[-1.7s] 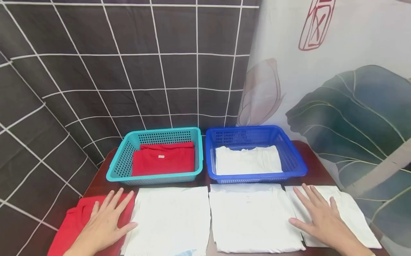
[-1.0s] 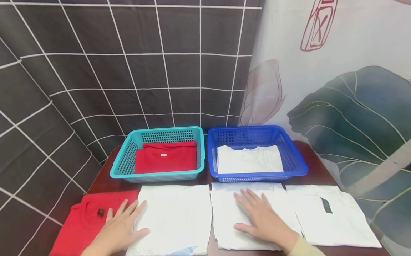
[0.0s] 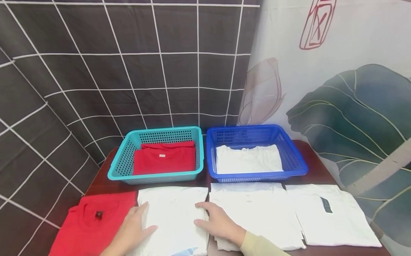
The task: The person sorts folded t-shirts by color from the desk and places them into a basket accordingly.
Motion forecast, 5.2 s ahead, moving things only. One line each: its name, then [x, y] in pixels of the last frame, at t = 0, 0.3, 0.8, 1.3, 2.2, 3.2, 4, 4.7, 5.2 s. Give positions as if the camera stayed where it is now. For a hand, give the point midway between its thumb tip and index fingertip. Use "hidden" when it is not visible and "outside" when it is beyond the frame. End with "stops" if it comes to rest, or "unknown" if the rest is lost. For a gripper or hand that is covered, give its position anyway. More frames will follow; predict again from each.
folded white t-shirt with blue print: [171, 221] [172, 224] [170, 222] [180, 215] [250, 154] [251, 152] [249, 155] stops
left hand: [154, 218] [151, 212] [145, 212] [151, 203] [227, 143] [235, 145] [232, 162] [237, 217] [239, 222]
right hand: [197, 216] [193, 214] [195, 210] [209, 199] [277, 141] [271, 140] [275, 155] [271, 209] [266, 216]

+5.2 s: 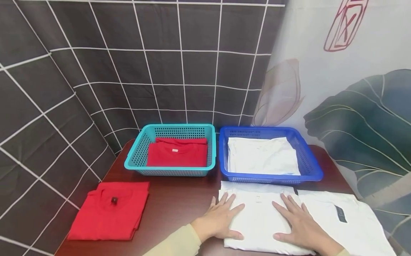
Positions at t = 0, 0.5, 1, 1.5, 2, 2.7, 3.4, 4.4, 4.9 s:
folded plain white t-shirt: [262, 217] [248, 216] [227, 214] [219, 213] [220, 214] [221, 213] [220, 213] [226, 218] [238, 197]
right hand: [276, 220] [261, 220] [238, 217] [231, 217] [235, 215] [257, 203] [246, 207] [257, 212] [270, 190]

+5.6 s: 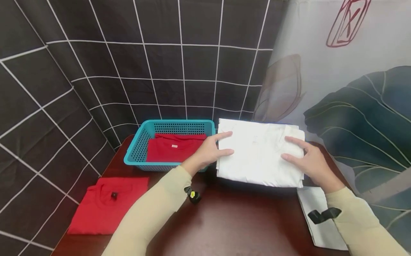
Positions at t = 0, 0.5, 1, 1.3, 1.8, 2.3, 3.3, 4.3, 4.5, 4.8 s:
folded plain white t-shirt: [260, 153] [267, 143] [265, 147] [264, 149] [265, 153] stops
folded red t-shirt with black tag: [110, 205] [110, 205] [110, 205] [110, 205] [110, 205] [110, 205] [110, 205] [112, 206] [117, 207] [134, 209]
left hand: [236, 142] [244, 132] [244, 139] [245, 141] [245, 139] [239, 138] [174, 187] [129, 203] [134, 204] [151, 207]
right hand: [289, 146] [293, 134] [289, 138] [286, 141] [289, 143] [293, 143] [238, 194] [190, 200] [188, 200] [186, 202]

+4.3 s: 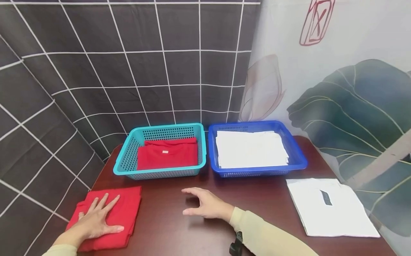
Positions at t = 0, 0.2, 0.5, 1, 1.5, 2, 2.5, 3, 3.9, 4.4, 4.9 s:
folded red t-shirt with black tag: [105, 217] [110, 217] [128, 217] [157, 217] [172, 216] [171, 215] [174, 216] [198, 215] stops
left hand: [122, 213] [128, 213] [145, 214] [173, 213] [187, 212] [179, 217] [177, 220] [202, 219] [183, 210] [187, 204] [185, 205]
right hand: [184, 202] [182, 203] [180, 205] [184, 202] [189, 203] [197, 203] [201, 204] [225, 204] [225, 207] [219, 204] [218, 203]

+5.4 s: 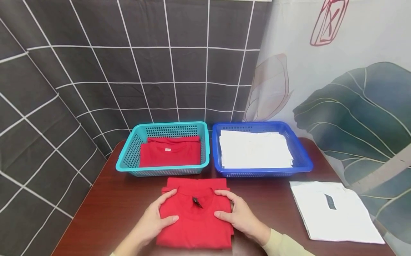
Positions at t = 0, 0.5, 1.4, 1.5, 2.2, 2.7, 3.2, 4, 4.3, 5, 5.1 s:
folded red t-shirt with black tag: [195, 213] [192, 196] [176, 152] [174, 148] [169, 142] [170, 147] [170, 152] stops
left hand: [180, 204] [175, 187] [161, 145] [159, 140] [156, 134] [159, 142] [156, 143] [155, 150] [172, 166] [229, 208] [235, 212]
right hand: [217, 204] [215, 188] [194, 144] [191, 139] [186, 133] [184, 141] [185, 143] [197, 148] [228, 159] [318, 182] [323, 186]

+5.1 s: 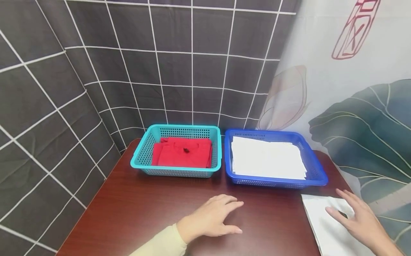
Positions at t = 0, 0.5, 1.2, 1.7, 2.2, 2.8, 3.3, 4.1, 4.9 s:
folded white t-shirt with dark label: [348, 229] [348, 229] [318, 227] [285, 223] [272, 221] [262, 221] [235, 218] [228, 216] [228, 217]
left hand: [246, 217] [252, 221] [259, 220] [263, 220] [258, 220] [246, 220] [221, 216] [213, 214] [209, 207]
right hand: [338, 199] [338, 212] [309, 213] [272, 209] [265, 209] [270, 218] [244, 215] [243, 212] [254, 208]

